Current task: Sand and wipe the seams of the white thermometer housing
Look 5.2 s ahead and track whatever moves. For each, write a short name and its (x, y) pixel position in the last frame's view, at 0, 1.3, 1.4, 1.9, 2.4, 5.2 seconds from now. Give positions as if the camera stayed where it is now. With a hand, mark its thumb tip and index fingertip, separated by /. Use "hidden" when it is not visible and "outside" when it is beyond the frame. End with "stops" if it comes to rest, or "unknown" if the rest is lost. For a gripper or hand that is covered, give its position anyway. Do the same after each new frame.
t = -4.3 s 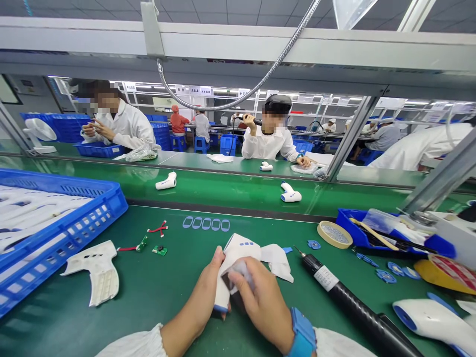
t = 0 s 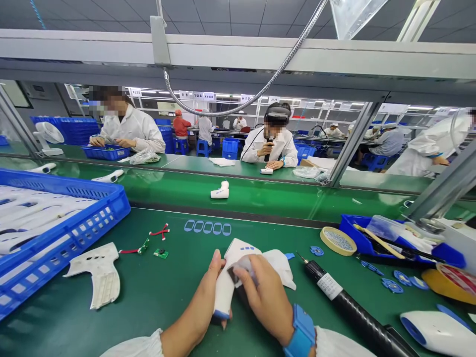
white thermometer housing with blue buttons: (229, 270) (228, 268) (228, 267) (220, 248) (212, 239) (234, 271)
red-backed sanding pad: (243, 271) (236, 285) (239, 274) (260, 278) (240, 291) (240, 298)
white wiping cloth: (281, 267) (281, 267) (281, 267) (281, 267) (281, 267) (235, 271)
left hand: (219, 250)/(232, 262) (218, 249)/(233, 263) (219, 249)/(234, 263) (206, 237)/(224, 244) (199, 234)/(219, 246) (219, 250)/(251, 268)
right hand: (240, 266)/(238, 273) (238, 270)/(235, 276) (238, 268)/(236, 275) (251, 263)/(250, 272) (233, 315)/(232, 263) (242, 278)/(237, 273)

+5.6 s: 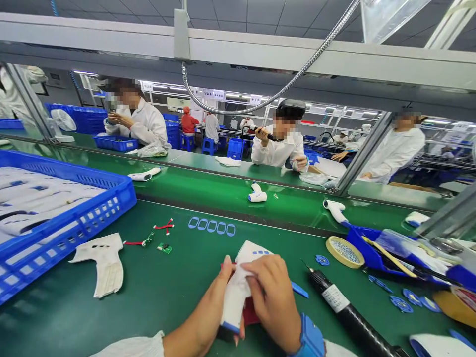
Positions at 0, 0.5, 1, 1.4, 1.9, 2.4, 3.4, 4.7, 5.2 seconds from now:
white thermometer housing with blue buttons: (240, 277) (241, 273) (241, 274) (231, 248) (228, 249) (225, 246) (223, 244) (205, 261) (201, 268)
red-backed sanding pad: (251, 312) (251, 312) (251, 312) (251, 312) (251, 312) (251, 312) (251, 312) (254, 309) (241, 302)
white wiping cloth: (241, 280) (237, 283) (252, 267) (292, 268) (285, 275) (284, 270) (275, 256) (279, 258) (279, 258)
left hand: (229, 255)/(249, 269) (232, 257)/(250, 271) (230, 252)/(251, 267) (220, 243)/(239, 266) (222, 244)/(232, 256) (238, 274)/(232, 253) (230, 251)/(231, 252) (212, 242)/(206, 229) (207, 250)/(210, 233)
right hand: (252, 276)/(240, 274) (250, 280)/(237, 278) (267, 263)/(257, 260) (289, 247)/(287, 250) (285, 252)/(278, 253) (289, 249)/(281, 248) (276, 255)/(270, 250) (248, 295)/(245, 265) (236, 297)/(236, 262)

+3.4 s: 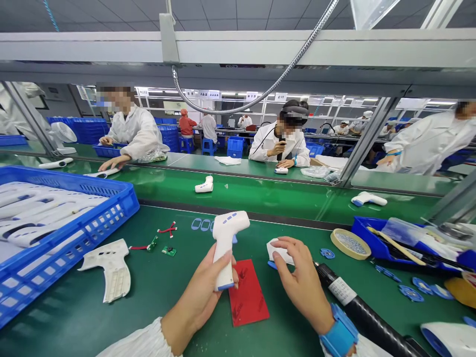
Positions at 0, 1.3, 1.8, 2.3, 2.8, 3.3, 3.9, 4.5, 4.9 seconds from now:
white thermometer housing with blue buttons: (225, 243) (209, 261) (205, 268) stops
red-backed sanding pad: (248, 293) (257, 305) (244, 299) (242, 273) (208, 275) (209, 281) (208, 278) (202, 265) (206, 278)
left hand: (232, 249)/(234, 251) (215, 242)/(208, 230) (210, 250)/(212, 233) (215, 238)/(212, 231) (214, 238)/(212, 231) (214, 238)/(213, 231) stops
right hand: (279, 251)/(273, 246) (253, 292)/(248, 263) (241, 295)/(239, 260) (258, 248)/(237, 250) (221, 304)/(213, 284) (217, 298)/(209, 290) (220, 299)/(212, 288) (221, 289)/(213, 277) (220, 298)/(211, 289)

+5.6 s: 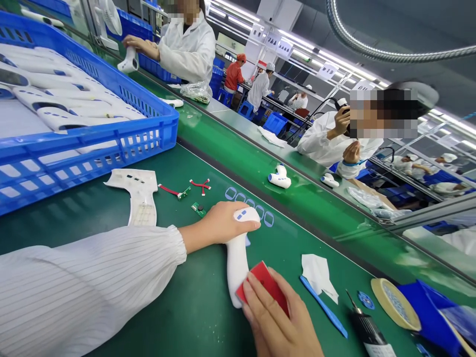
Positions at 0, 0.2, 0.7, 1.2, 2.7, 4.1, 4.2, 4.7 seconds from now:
red-backed sanding pad: (263, 287) (255, 257) (316, 293) (300, 304) (240, 291) (242, 259) (249, 283) (253, 288)
right hand: (250, 292)/(240, 274) (254, 278)/(241, 260) (339, 259)/(298, 250) (301, 274)/(282, 260) (246, 305)/(232, 287) (259, 286)/(243, 273) (259, 295)/(244, 278) (261, 300)/(245, 284)

